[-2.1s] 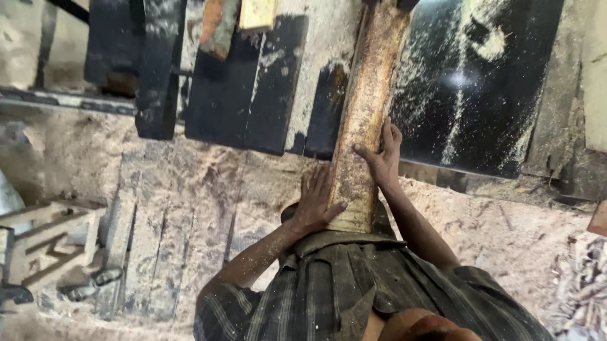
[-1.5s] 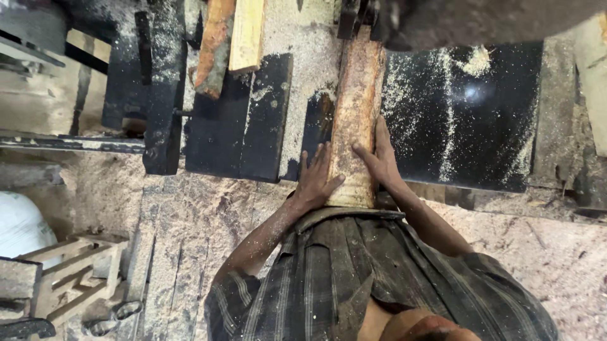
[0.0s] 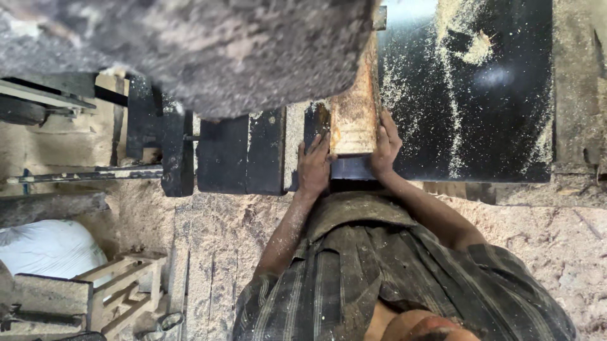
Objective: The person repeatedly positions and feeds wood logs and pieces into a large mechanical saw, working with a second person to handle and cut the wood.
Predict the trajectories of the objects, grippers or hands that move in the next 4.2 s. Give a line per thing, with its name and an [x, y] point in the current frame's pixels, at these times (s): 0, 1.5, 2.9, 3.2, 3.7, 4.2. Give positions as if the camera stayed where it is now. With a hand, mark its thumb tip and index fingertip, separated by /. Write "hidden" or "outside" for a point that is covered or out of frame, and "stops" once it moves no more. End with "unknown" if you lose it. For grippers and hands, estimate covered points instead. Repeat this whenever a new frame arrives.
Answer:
wide split log with pale sawn face: [354, 99] [483, 92] stops
narrow split log with orange-brown bark: hidden hidden [338, 148] [336, 125] [333, 102] [336, 110]
left hand: [335, 152]/[328, 133] [319, 134]/[304, 116] [329, 230]/[318, 203] [331, 201]/[314, 171] [329, 155]/[313, 133] [335, 169]/[314, 141]
right hand: [382, 128]/[383, 111] outside [320, 204]/[352, 162] [320, 177]/[350, 138] [319, 134]/[346, 97] [328, 137]/[352, 103]

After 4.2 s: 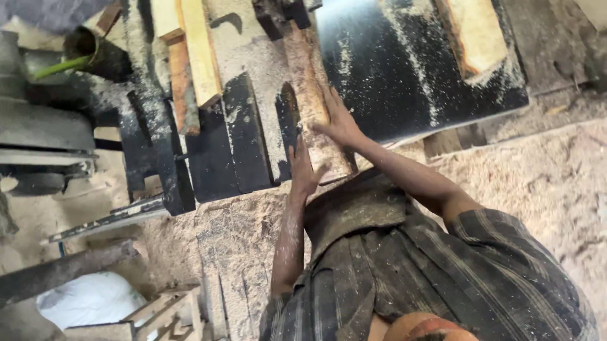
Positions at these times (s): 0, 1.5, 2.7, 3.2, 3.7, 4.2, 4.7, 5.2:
wide split log with pale sawn face: [472, 36] [472, 36] [348, 151] [337, 144] [340, 131] [332, 99] [330, 80] [320, 46]
narrow split log with orange-brown bark: [313, 99] [314, 50] hidden [442, 68] stops
left hand: [330, 159]/[303, 136] [317, 87]/[294, 65] [355, 251]/[341, 223] [346, 243]/[330, 216] [343, 223]/[326, 197] [329, 178]/[320, 156] [326, 143]/[319, 127] [319, 117]/[311, 96]
right hand: [313, 129]/[330, 86] [341, 42]/[346, 34] [347, 229]/[374, 191] [335, 220]/[359, 181] [342, 187]/[357, 162] [333, 143]/[345, 121] [328, 107]/[339, 84] [319, 62]/[331, 40]

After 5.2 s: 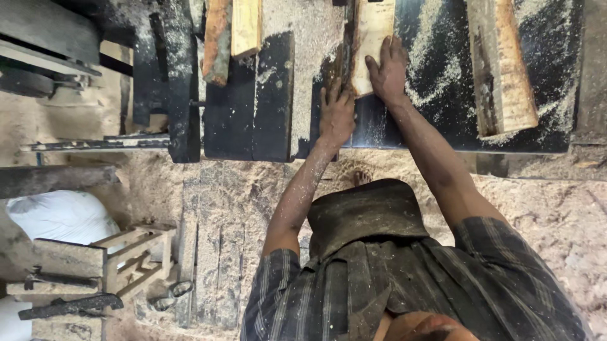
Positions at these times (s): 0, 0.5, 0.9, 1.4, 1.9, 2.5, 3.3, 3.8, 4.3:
wide split log with pale sawn face: [373, 40] [363, 21] [354, 6] hidden hidden hidden hidden hidden hidden
narrow split log with orange-brown bark: [500, 64] [500, 64] [500, 64] [471, 62] [361, 189] [320, 147] [299, 60] [321, 78] [335, 64]
left hand: [352, 118]/[351, 93] [352, 108]/[348, 87] [356, 88]/[344, 67] [366, 152]/[349, 143] [365, 260]/[364, 233] [341, 221]/[343, 204] [339, 147]/[325, 117] [344, 151]/[325, 113] [345, 158]/[327, 121]
right hand: [368, 58]/[389, 37] [367, 18]/outside outside [455, 49]/[476, 23] [348, 234]/[379, 187] [324, 196]/[345, 144] [323, 120]/[346, 77] [328, 109]/[355, 74] [365, 129]/[362, 114]

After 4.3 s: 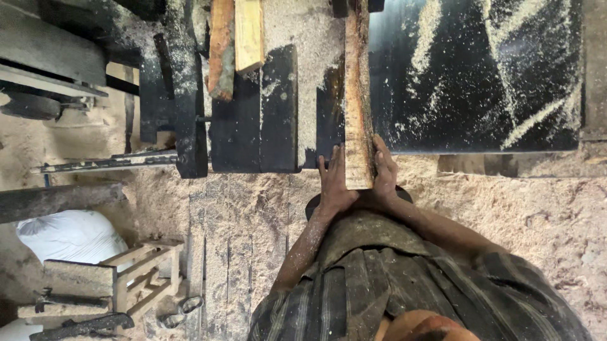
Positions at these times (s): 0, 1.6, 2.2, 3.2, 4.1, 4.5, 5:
tan log with flared end: hidden hidden [375, 209] [352, 155] [368, 83] [371, 66] [382, 66]
left hand: [361, 182]/[341, 146] [355, 185]/[336, 153] [383, 282]/[356, 226] [370, 239]/[339, 191] [378, 175]/[347, 125] [379, 140]/[350, 90] [369, 113]/[339, 79]

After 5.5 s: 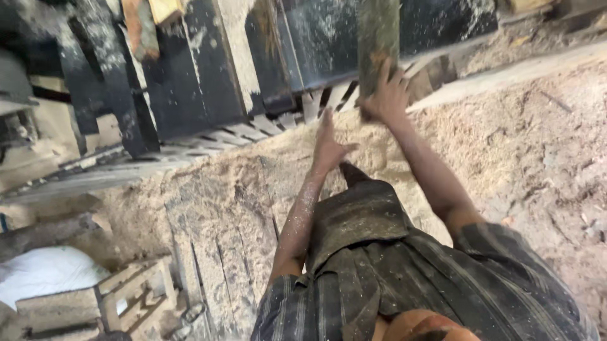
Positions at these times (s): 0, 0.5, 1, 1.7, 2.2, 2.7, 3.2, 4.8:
tan log with flared end: outside outside outside outside outside [289, 148] [319, 119] [324, 112]
dark green bark-covered slab: [378, 47] [318, 107] [304, 46] outside hidden hidden hidden hidden
left hand: [358, 144]/[325, 108] [344, 213]/[316, 180] [328, 148]/[305, 118] [297, 27]/outside [308, 128]/[276, 111] [344, 243]/[319, 205] [338, 218]/[314, 183] [323, 191]/[295, 171]
right hand: [356, 101]/[391, 57] [351, 209]/[345, 162] [336, 145]/[329, 94] [319, 20]/outside [360, 17]/outside [321, 225]/[337, 172] [320, 185]/[340, 142] [321, 151]/[321, 139]

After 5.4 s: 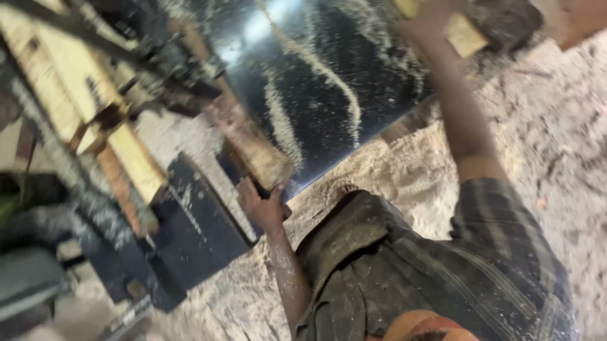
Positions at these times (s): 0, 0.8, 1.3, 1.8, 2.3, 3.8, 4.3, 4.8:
tan log with flared end: [237, 123] [206, 162] [261, 73] stops
long yellow wood plank: [339, 18] [331, 71] [315, 158] [314, 182] [307, 192] [258, 180] [263, 148] [241, 121]
left hand: [281, 187]/[247, 178] [249, 163]/[216, 164] [352, 257]/[336, 238] [374, 308]/[354, 280] [376, 299]/[351, 271] [321, 254]/[312, 232] [310, 252]/[289, 240] [266, 211]/[250, 203]

